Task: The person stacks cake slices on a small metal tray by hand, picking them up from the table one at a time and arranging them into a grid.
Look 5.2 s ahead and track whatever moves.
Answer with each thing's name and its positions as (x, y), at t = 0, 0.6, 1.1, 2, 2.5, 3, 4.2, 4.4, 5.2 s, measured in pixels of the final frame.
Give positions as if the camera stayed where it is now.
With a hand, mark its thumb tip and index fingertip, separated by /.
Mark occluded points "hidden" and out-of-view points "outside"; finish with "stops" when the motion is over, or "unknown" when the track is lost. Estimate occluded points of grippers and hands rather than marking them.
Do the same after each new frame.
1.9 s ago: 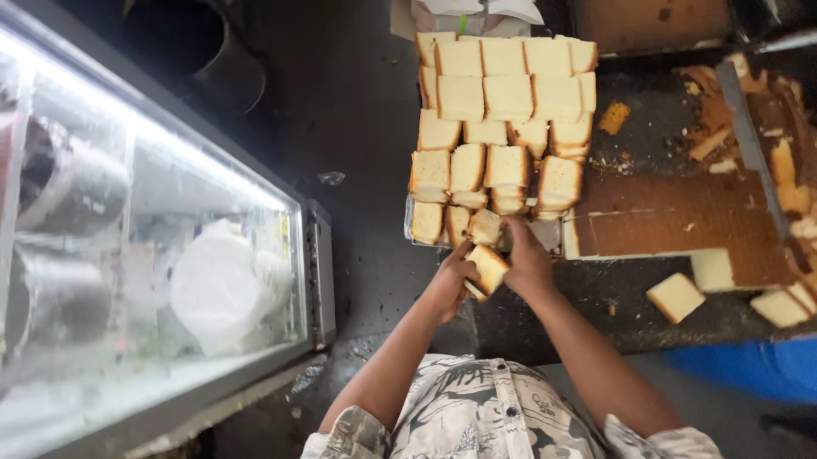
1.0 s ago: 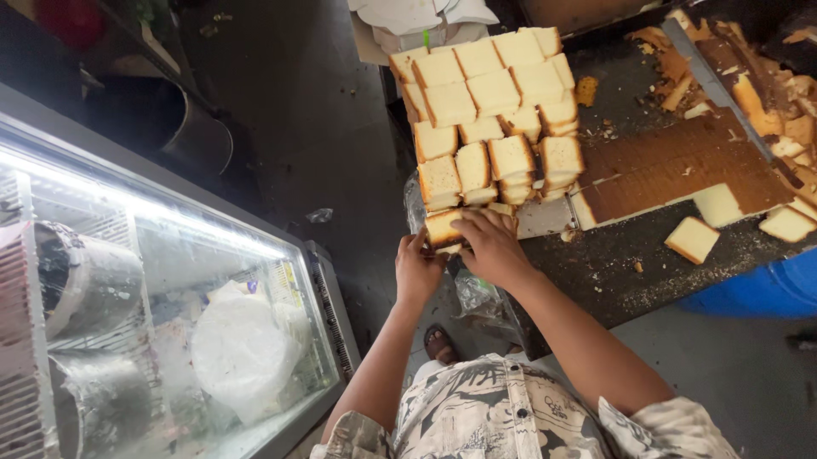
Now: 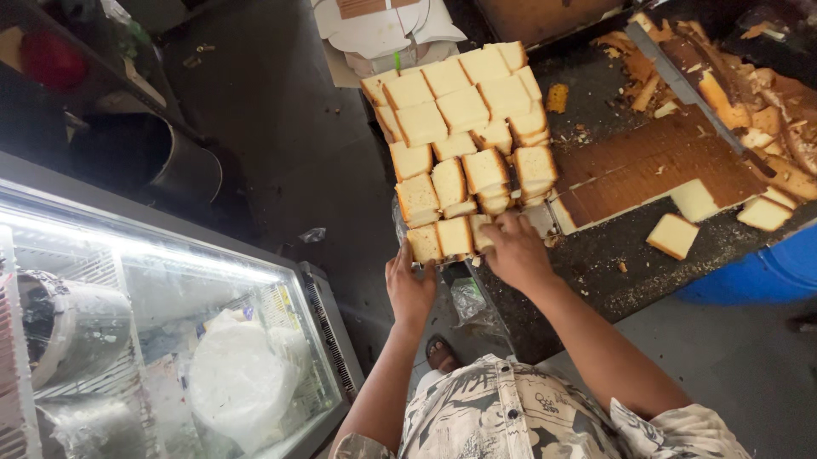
small crumbly cake slice: (481, 231) (480, 228) (448, 330) stops
left hand: (430, 262)/(404, 239) (434, 258)/(409, 236) (443, 256)/(414, 234) outside outside outside outside outside outside
right hand: (485, 252)/(484, 227) (488, 246)/(484, 227) (466, 269)/(470, 223) outside/(704, 422) outside outside outside outside outside

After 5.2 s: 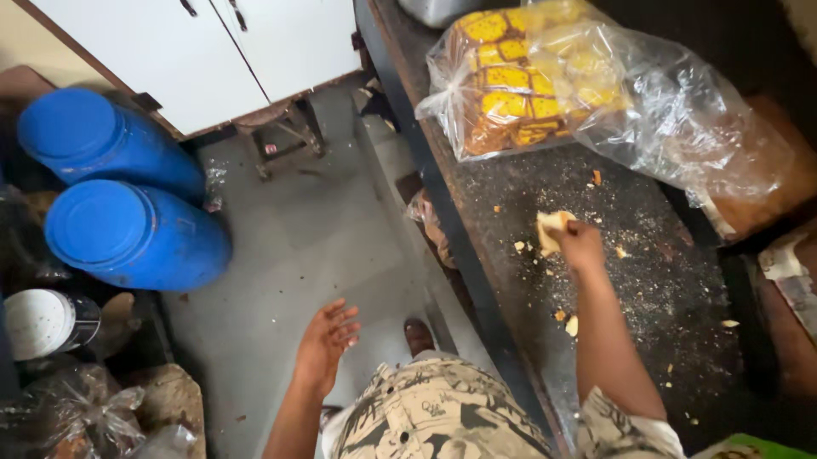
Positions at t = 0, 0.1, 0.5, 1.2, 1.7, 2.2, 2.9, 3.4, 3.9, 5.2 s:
bunch of small cake pieces: (554, 229) (543, 220) (515, 194) (469, 191) outside outside outside stops
left hand: (335, 316)/(343, 303) (348, 301)/(357, 288) (386, 275)/(393, 266) (334, 336)/(334, 320) outside/(218, 455) outside outside outside outside outside
right hand: (541, 231)/(551, 227) (538, 221)/(543, 220) (506, 216)/(515, 205) (478, 204)/(472, 194) (236, 458)/(215, 458) outside outside outside outside outside

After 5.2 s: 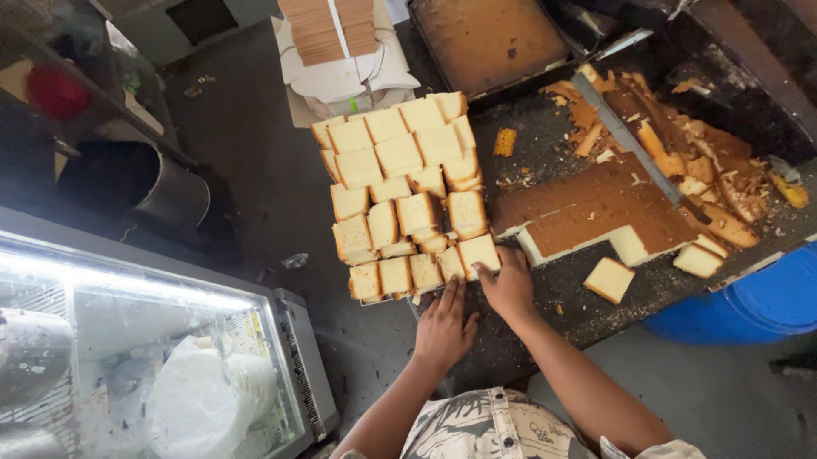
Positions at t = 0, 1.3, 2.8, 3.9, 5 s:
small stack of cake slices: (479, 255) (458, 231) stops
square cake slice: hidden hidden (312, 239) (325, 235) (325, 216)
square cake slice: hidden hidden hidden (334, 227) (379, 202)
square cake slice: hidden hidden (598, 251) (598, 251) (595, 225)
left hand: (474, 318)/(458, 281) (514, 229)/(503, 223) (344, 272)/(345, 255) (371, 267)/(335, 231) (343, 242)/(292, 216)
right hand: (476, 265)/(494, 251) (527, 238)/(554, 214) (348, 272)/(338, 243) (406, 265)/(402, 244) (605, 241)/(635, 231)

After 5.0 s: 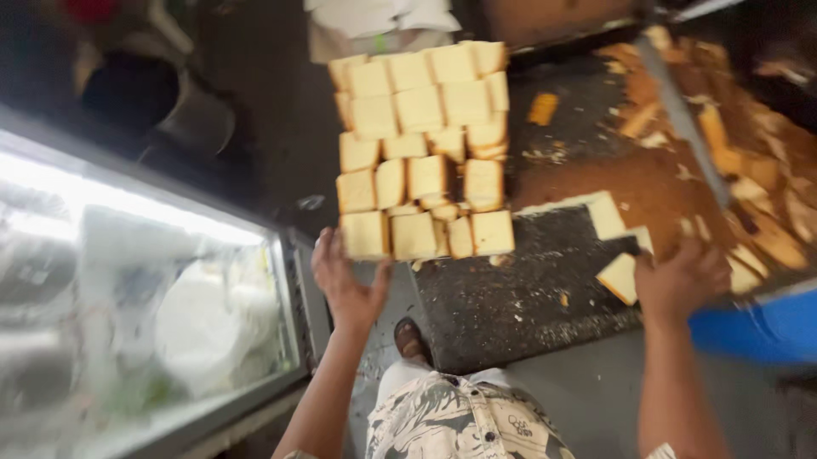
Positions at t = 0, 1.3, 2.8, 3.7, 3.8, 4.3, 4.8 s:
square cake slice: (642, 241) (495, 252) (463, 250) stops
square cake slice: hidden hidden (533, 229) (504, 248) stops
small stack of cake slices: hidden hidden hidden hidden hidden (526, 211) (554, 225)
left hand: (385, 260)/(332, 233) (468, 313)/(463, 276) (484, 293)/(477, 264) (464, 313)/(453, 274) (458, 314)/(446, 277) (528, 334)/(526, 302) (541, 302)/(541, 271)
right hand: (648, 257)/(684, 248) (505, 256)/(515, 256) (544, 239)/(551, 235) (521, 215)/(534, 173) (527, 217)/(529, 177) (531, 229)/(525, 190) (551, 272)/(547, 241)

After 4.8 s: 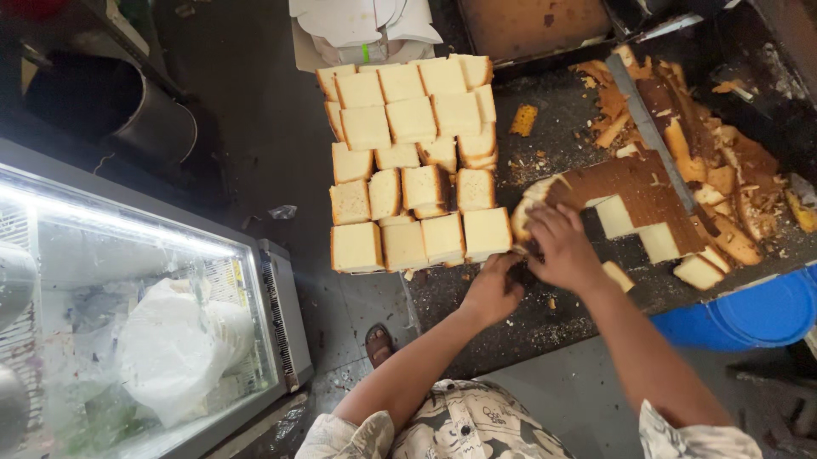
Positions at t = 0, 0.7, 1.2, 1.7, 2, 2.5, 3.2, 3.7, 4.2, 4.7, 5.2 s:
small stack of cake slices: (536, 212) (526, 274) (413, 318) (347, 251) (349, 246) (372, 243) (422, 235) (430, 237) stops
square cake slice: hidden (540, 238) (533, 253) (533, 253) (533, 253) (533, 253) (533, 253) (546, 237) (445, 197) (326, 160) (326, 160)
small stack of cake slices: hidden hidden hidden hidden hidden hidden hidden hidden (517, 187) (496, 178) (566, 189)
left hand: (515, 287)/(516, 256) (499, 289)/(497, 282) (438, 295)/(441, 268) (340, 277)/(295, 232) (375, 283)/(331, 230) (398, 267)/(355, 221) (409, 263)/(394, 233) (466, 422)/(493, 389) outside (269, 428)/(366, 377) (298, 221)/(305, 204)
right hand: (527, 258)/(525, 226) (517, 283)/(529, 247) (437, 351)/(452, 288) (390, 280)/(393, 232) (396, 269)/(400, 234) (405, 265)/(406, 232) (440, 260)/(447, 235) (534, 251)/(573, 225) (455, 234)/(488, 207) (497, 188)/(525, 155) (547, 197)/(590, 180)

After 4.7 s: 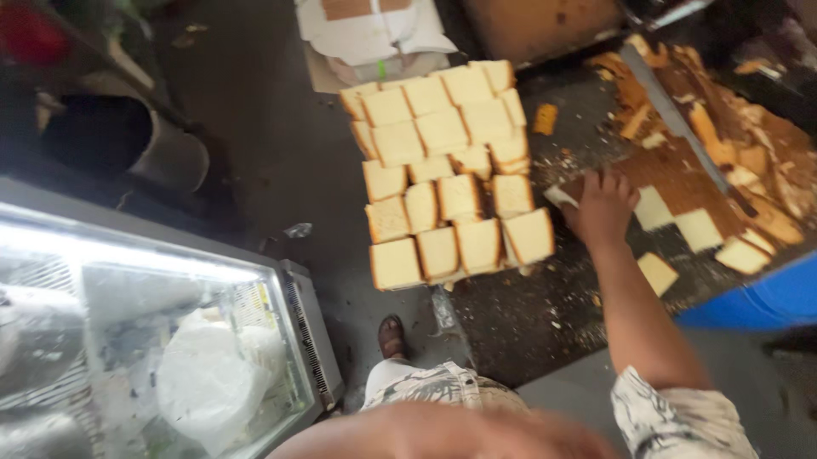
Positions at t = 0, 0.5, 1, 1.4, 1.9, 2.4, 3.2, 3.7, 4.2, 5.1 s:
small stack of cake slices: (563, 198) (653, 203) (451, 226) (456, 227) (512, 210) (556, 211) (553, 220) (548, 219) (553, 217) (563, 209)
square cake slice: hidden hidden (704, 212) (704, 212) (704, 212) (704, 212) (704, 212) (704, 212) (704, 212) (657, 202)
left hand: outside/(554, 440) (388, 269)/(389, 252) (427, 245)/(415, 216) (439, 275)/(410, 230) (468, 256)/(453, 227) (488, 263)/(489, 228) (513, 275)/(499, 220) (513, 271)/(514, 225) (512, 275)/(509, 231) (509, 270)/(497, 225)
right hand: (564, 207)/(590, 171) (632, 213)/(678, 191) (448, 234)/(468, 200) (452, 251)/(461, 208) (503, 231)/(519, 197) (545, 233)/(559, 205) (545, 242)/(553, 216) (527, 251)/(541, 207) (535, 239)/(557, 203) (644, 210)/(662, 201)

